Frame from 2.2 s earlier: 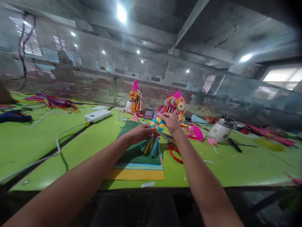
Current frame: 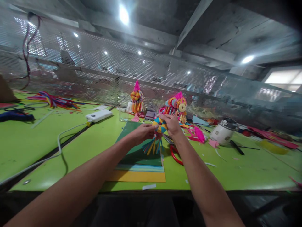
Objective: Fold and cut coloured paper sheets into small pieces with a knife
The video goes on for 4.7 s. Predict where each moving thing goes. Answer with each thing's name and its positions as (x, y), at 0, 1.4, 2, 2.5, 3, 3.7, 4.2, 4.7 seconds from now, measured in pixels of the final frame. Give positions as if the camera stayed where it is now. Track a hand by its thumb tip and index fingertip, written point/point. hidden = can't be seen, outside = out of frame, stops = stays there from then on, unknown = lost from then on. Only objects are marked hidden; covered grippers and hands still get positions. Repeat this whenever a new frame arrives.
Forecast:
blue and yellow paper rosette with tassels: (159, 126) (158, 129) (146, 120) (146, 121) (144, 117) (148, 122) (147, 122) (147, 109)
left hand: (159, 126)/(161, 132) (158, 121)/(160, 123) (145, 114)/(146, 116) (147, 115)/(147, 117) (145, 111)/(145, 113) (150, 116)/(151, 120) (149, 115)/(150, 120) (139, 120)/(137, 117)
right hand: (158, 114)/(158, 118) (158, 111)/(157, 118) (148, 118)/(144, 125) (149, 119)/(147, 124) (148, 117)/(146, 128) (153, 110)/(150, 116) (150, 104)/(152, 107) (145, 93)/(148, 95)

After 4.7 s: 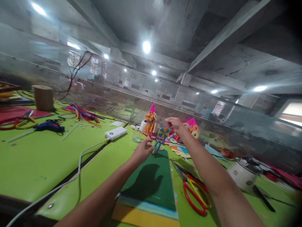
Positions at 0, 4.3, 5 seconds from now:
blue and yellow paper rosette with tassels: (163, 134) (149, 116) (151, 116)
left hand: (156, 147)/(154, 142) (163, 206)/(155, 206) (157, 188)/(157, 194)
right hand: (163, 119)/(166, 121) (150, 113)/(150, 112) (164, 136)/(164, 140)

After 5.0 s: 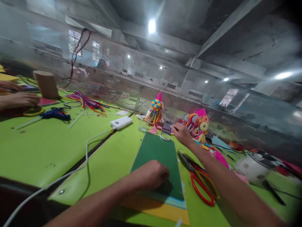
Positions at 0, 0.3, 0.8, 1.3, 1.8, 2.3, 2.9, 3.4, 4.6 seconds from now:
smartphone: (167, 128) (167, 128) (167, 128) (167, 128) (167, 128) (167, 126) (167, 126) hidden (163, 142)
left hand: (164, 178)/(164, 183) (171, 164)/(168, 170) (155, 139)/(153, 144) (149, 139)/(148, 141) (150, 143)/(151, 145) (152, 144)/(151, 146) (152, 141)/(152, 143) (161, 136)/(162, 139) (157, 134)/(165, 136)
right hand: (171, 127)/(171, 131) (193, 139)/(192, 146) (189, 152)/(189, 158) (179, 150)/(178, 154) (162, 127)/(171, 125) stops

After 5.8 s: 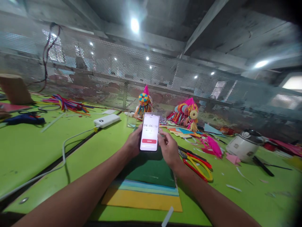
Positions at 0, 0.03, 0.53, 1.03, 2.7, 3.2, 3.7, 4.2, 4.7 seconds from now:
smartphone: (150, 132) (150, 132) (150, 135) (151, 136) (159, 121) stops
red-handled scissors: (191, 159) (191, 159) (191, 159) (191, 159) (191, 159) (191, 159) (192, 170) (195, 159) (199, 162)
left hand: (145, 125)/(152, 125) (145, 125)/(151, 125) (146, 126)/(152, 128) (146, 127)/(153, 131) (158, 133)/(156, 138) (151, 135)/(151, 139) (151, 136)/(149, 141) (148, 137)/(145, 142) (148, 142)/(146, 146)
right hand: (159, 135)/(158, 134) (158, 135)/(158, 134) (157, 138)/(156, 141) (155, 140)/(155, 141) unknown

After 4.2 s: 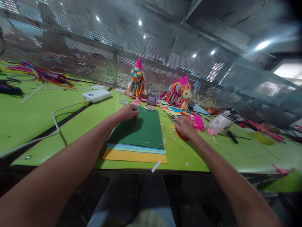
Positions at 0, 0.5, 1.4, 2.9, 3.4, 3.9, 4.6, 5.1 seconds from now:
dark green paper sheet: (141, 129) (141, 129) (138, 115) (138, 113) (142, 113) (142, 113) (137, 112) (140, 111)
left hand: (140, 112)/(138, 117) (140, 117)/(138, 120) (144, 135)/(139, 130) (143, 132)/(138, 129) (144, 130)/(134, 127) (144, 128)/(132, 127) (142, 125)/(137, 125) (142, 125)/(141, 126)
right hand: (173, 124)/(171, 122) (150, 148)/(145, 141) (152, 125)/(153, 124) (156, 124)/(162, 128) (158, 122)/(162, 127) (158, 124)/(161, 128) (153, 134)/(155, 133) (157, 134)/(158, 137)

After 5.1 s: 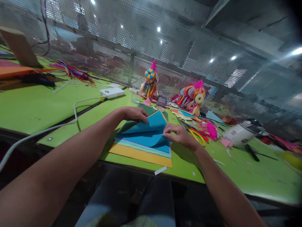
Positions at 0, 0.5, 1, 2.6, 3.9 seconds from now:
dark green paper sheet: (149, 110) (150, 112) (148, 118) (149, 115) (138, 113)
blue paper sheet: (149, 138) (149, 136) (155, 138) (145, 135) (221, 115)
left hand: (149, 124)/(148, 125) (149, 127)/(151, 128) (156, 136)/(152, 132) (151, 132)/(156, 130) (146, 132)/(153, 129)
right hand: (163, 135)/(164, 139) (165, 127)/(170, 131) (164, 127)/(171, 130) (153, 141)/(152, 142) (282, 111)/(271, 105)

